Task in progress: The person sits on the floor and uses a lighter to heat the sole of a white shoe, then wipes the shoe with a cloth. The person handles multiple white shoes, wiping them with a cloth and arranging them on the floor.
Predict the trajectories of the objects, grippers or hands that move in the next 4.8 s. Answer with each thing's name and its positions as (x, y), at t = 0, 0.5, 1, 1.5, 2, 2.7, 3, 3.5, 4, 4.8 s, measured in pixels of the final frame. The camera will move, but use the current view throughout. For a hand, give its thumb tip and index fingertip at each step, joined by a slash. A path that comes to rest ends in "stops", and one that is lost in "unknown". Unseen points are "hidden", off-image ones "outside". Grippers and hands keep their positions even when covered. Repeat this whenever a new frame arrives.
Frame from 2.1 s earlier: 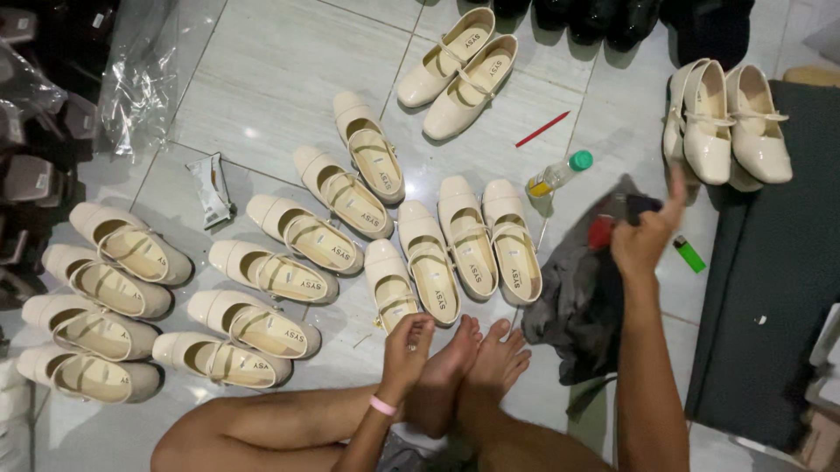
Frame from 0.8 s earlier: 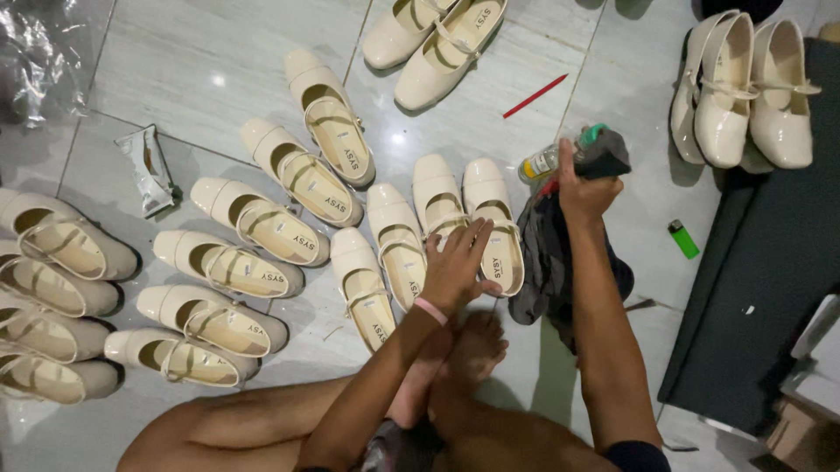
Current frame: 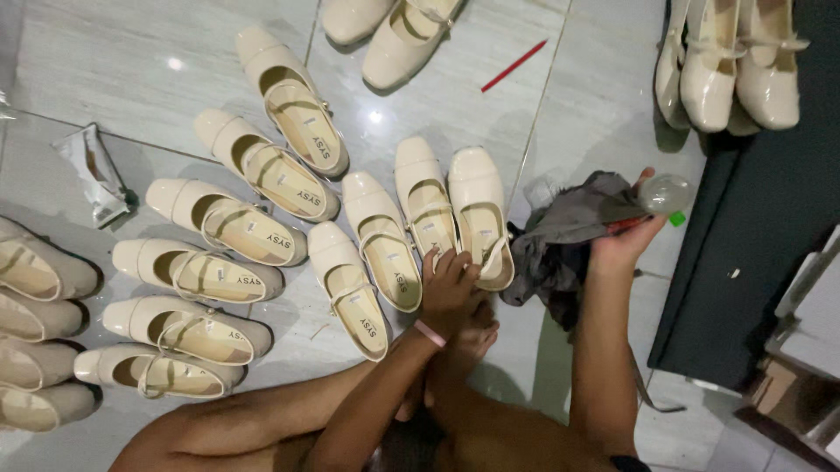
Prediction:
dark grey cloth: (564, 236) (560, 246) (554, 248) (574, 248) (575, 248) (576, 250) (573, 254) (582, 251) (563, 245) (556, 246)
clear plastic bottle with green cap: (664, 194) (601, 170) (573, 160) (573, 160) (573, 160) (573, 160) (573, 160) (573, 160) (573, 160) (588, 158)
left hand: (487, 291)/(479, 265) (496, 292)/(480, 253) (502, 295)/(480, 255) (497, 291)/(479, 259) (499, 291)/(479, 259) (497, 291)/(477, 259) (498, 293)/(475, 262) (499, 293)/(476, 262) (498, 295)/(476, 257) (402, 245)/(374, 215)
right hand: (670, 192)/(647, 167) (636, 164)/(653, 161) (540, 226)/(544, 227) (489, 241)/(496, 228) (490, 243)/(497, 233) (488, 244)/(500, 237) (480, 243)/(489, 233) (503, 240)/(507, 231) (569, 155)/(604, 143) (601, 144)/(626, 141)

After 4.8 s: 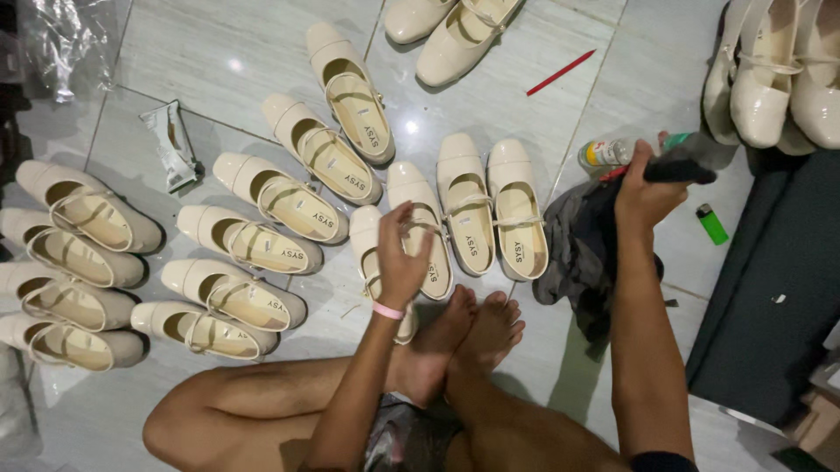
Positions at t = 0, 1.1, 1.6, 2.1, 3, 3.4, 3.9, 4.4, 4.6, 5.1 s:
dark grey cloth: (588, 243) (579, 239) (590, 241) (581, 233) (589, 280) (574, 294) (551, 322) (536, 340) (540, 341) (545, 322)
clear plastic bottle with green cap: (627, 151) (586, 151) (599, 144) stops
cream Mary Jane shoe: (465, 203) (465, 203) (465, 203) (465, 203) (470, 219) (352, 275) (357, 417) (318, 437) (316, 446) (330, 389)
left hand: (437, 228)/(412, 198) (489, 289)/(469, 242) (488, 280)/(467, 241) (485, 278)/(468, 244) (458, 315)/(431, 268) (437, 315)/(420, 243) (422, 382)/(390, 310) (401, 397)/(339, 341) (395, 404)/(349, 362) (384, 357)/(382, 310)
right hand: (641, 142)/(668, 140) (609, 148)/(630, 143) (477, 233)/(481, 218) (471, 232)/(473, 218) (482, 316)/(493, 281) (520, 317)/(530, 297) (458, 369)/(462, 337) (419, 401)/(439, 365) (420, 392)/(443, 361) (434, 381)/(442, 344)

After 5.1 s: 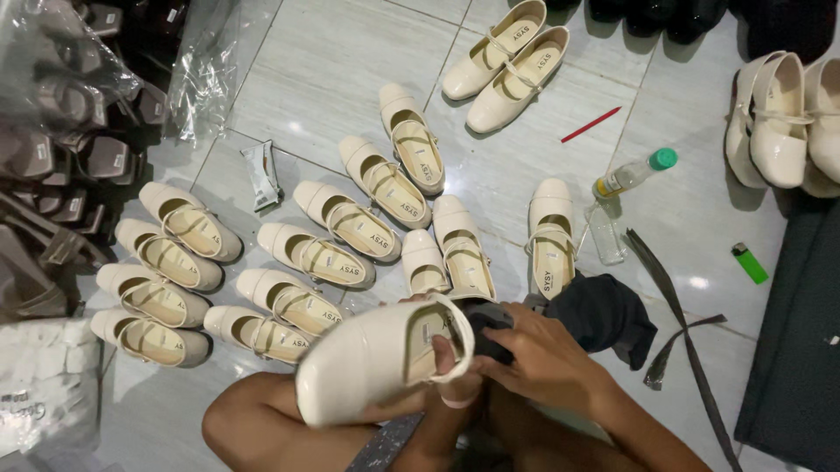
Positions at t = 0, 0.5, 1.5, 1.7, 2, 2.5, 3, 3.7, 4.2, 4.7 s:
dark grey cloth: (588, 315) (577, 314) (591, 309) (592, 307) (591, 310) (578, 310) (692, 347) (658, 266) (635, 244) (650, 268)
clear plastic bottle with green cap: (635, 173) (635, 173) (635, 173) (635, 173) (635, 173) (635, 173) (635, 173) (635, 173) (640, 172) (688, 215)
cream Mary Jane shoe: (387, 357) (446, 269) (485, 293) (482, 294) (485, 302) (483, 298) (436, 379) (412, 335) (438, 349) (406, 399)
left hand: (436, 336)/(434, 300) (389, 268)/(444, 247) (435, 272)/(479, 257) (429, 275)/(483, 260) (428, 279)/(484, 263) (416, 281)/(482, 267) (354, 364)/(442, 313) (408, 373)/(406, 328) (428, 380)/(433, 333) (339, 414)/(430, 357)
right hand: (481, 365)/(488, 335) (556, 330)/(549, 319) (500, 352)/(512, 339) (504, 358)/(521, 349) (503, 361)/(519, 353) (536, 366)/(543, 360) (784, 310)/(782, 324) (660, 170)/(706, 156) (644, 154)/(661, 163) (700, 157)/(707, 178)

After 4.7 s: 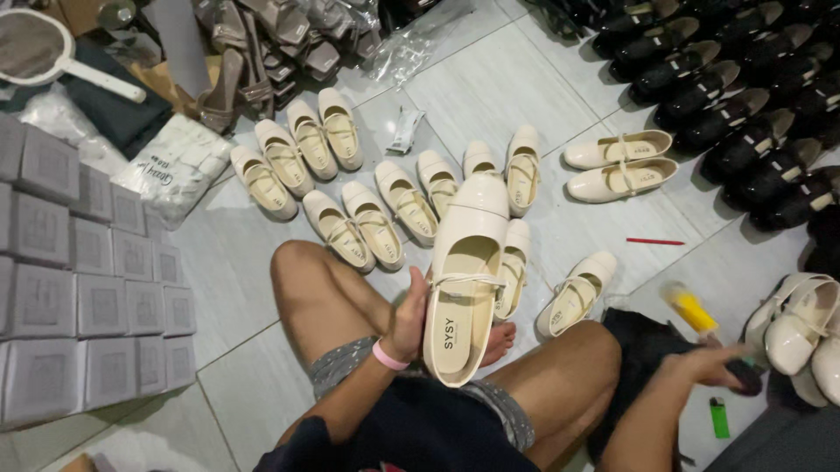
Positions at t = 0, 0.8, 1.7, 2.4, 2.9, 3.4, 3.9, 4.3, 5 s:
dark grey cloth: (643, 357) (619, 353) (575, 375) (575, 373) (567, 350) (560, 352) (572, 334) (582, 352) (596, 359)
clear plastic bottle with green cap: (698, 321) (651, 316) (682, 305) stops
cream Mary Jane shoe: (466, 278) (448, 281) (482, 307) (475, 300) (481, 317) (493, 320) (490, 321) (478, 336) (469, 340)
left hand: (412, 265)/(485, 274) (400, 258)/(469, 267) (455, 296)/(471, 275) (443, 296)/(471, 264) (451, 318)/(479, 274) (470, 326)/(489, 278) (459, 337)/(484, 276) (455, 322)/(474, 280) (461, 345)/(473, 274)
right hand: (727, 289)/(723, 312) (677, 303)/(693, 324) (471, 364)/(481, 355) (534, 362)/(533, 352) (513, 340)/(538, 336) (513, 339)/(539, 320) (526, 328)/(548, 320) (503, 342)/(529, 321) (518, 308)/(531, 303)

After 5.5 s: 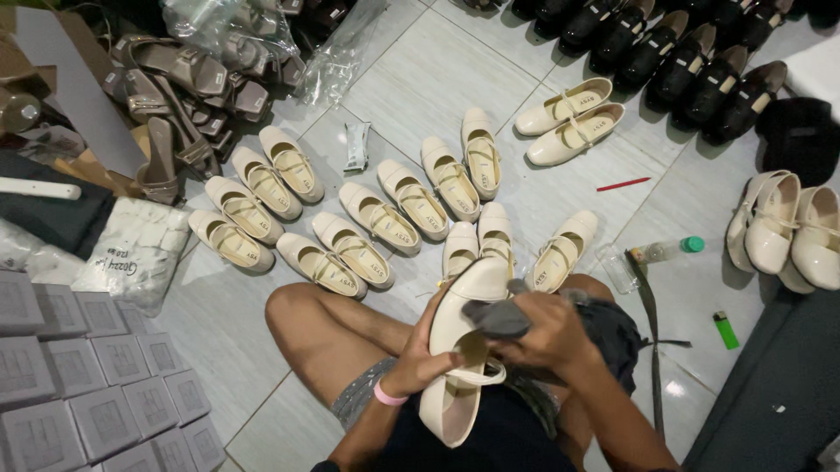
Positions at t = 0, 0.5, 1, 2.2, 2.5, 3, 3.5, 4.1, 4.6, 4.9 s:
dark grey cloth: (593, 334) (580, 326) (566, 323) (557, 330) (706, 422) (603, 389) (600, 390) (581, 386) (629, 398) (633, 382)
cream Mary Jane shoe: (462, 349) (466, 341) (461, 335) (495, 300) (524, 324) (525, 348) (505, 356) (497, 317) (527, 357) (514, 348)
left hand: (463, 358)/(455, 285) (470, 352)/(463, 279) (461, 342)/(451, 279) (495, 292)/(533, 260) (518, 308)/(571, 302) (533, 343)/(543, 327) (516, 347)/(529, 334) (504, 310)/(519, 300) (537, 346)/(548, 335) (524, 339)/(532, 312)
right hand: (493, 324)/(514, 305) (505, 312)/(529, 299) (523, 314)/(529, 301) (573, 339)/(579, 329) (803, 465)/(777, 440) (604, 376)/(609, 360) (580, 361)/(582, 342) (622, 431)/(596, 392) (690, 408)/(646, 365) (697, 284)/(706, 280)

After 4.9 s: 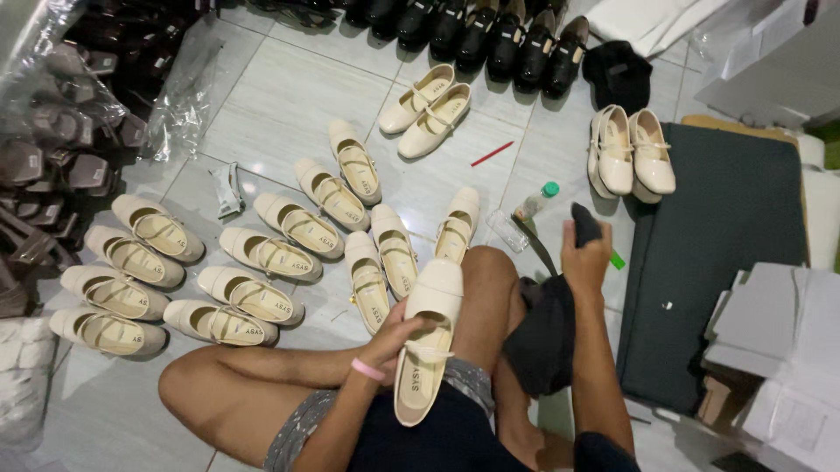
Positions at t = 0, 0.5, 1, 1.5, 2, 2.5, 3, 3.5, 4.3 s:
dark grey cloth: (545, 330) (543, 281) (549, 263) (542, 285) (536, 292) (514, 313) (476, 335) (461, 326) (476, 338)
clear plastic bottle with green cap: (535, 202) (542, 213) (560, 206) (576, 214) (523, 233) (506, 224) stops
cream Mary Jane shoe: (428, 338) (416, 333) (371, 350) (362, 349) (358, 351) (386, 355) (388, 357) (383, 352) (387, 357)
left hand: (433, 327)/(437, 298) (410, 312)/(419, 279) (346, 308)/(405, 301) (336, 321)/(365, 289) (365, 352)/(327, 285) (376, 330)/(366, 292) (382, 334)/(381, 289) stops
right hand: (569, 226)/(576, 219) (546, 197)/(564, 196) (598, 203)/(581, 221) (588, 206)/(583, 229) (544, 216)/(560, 221) (487, 294)/(495, 288) (419, 374)/(419, 335) (443, 355)/(427, 325) (439, 344)/(423, 316)

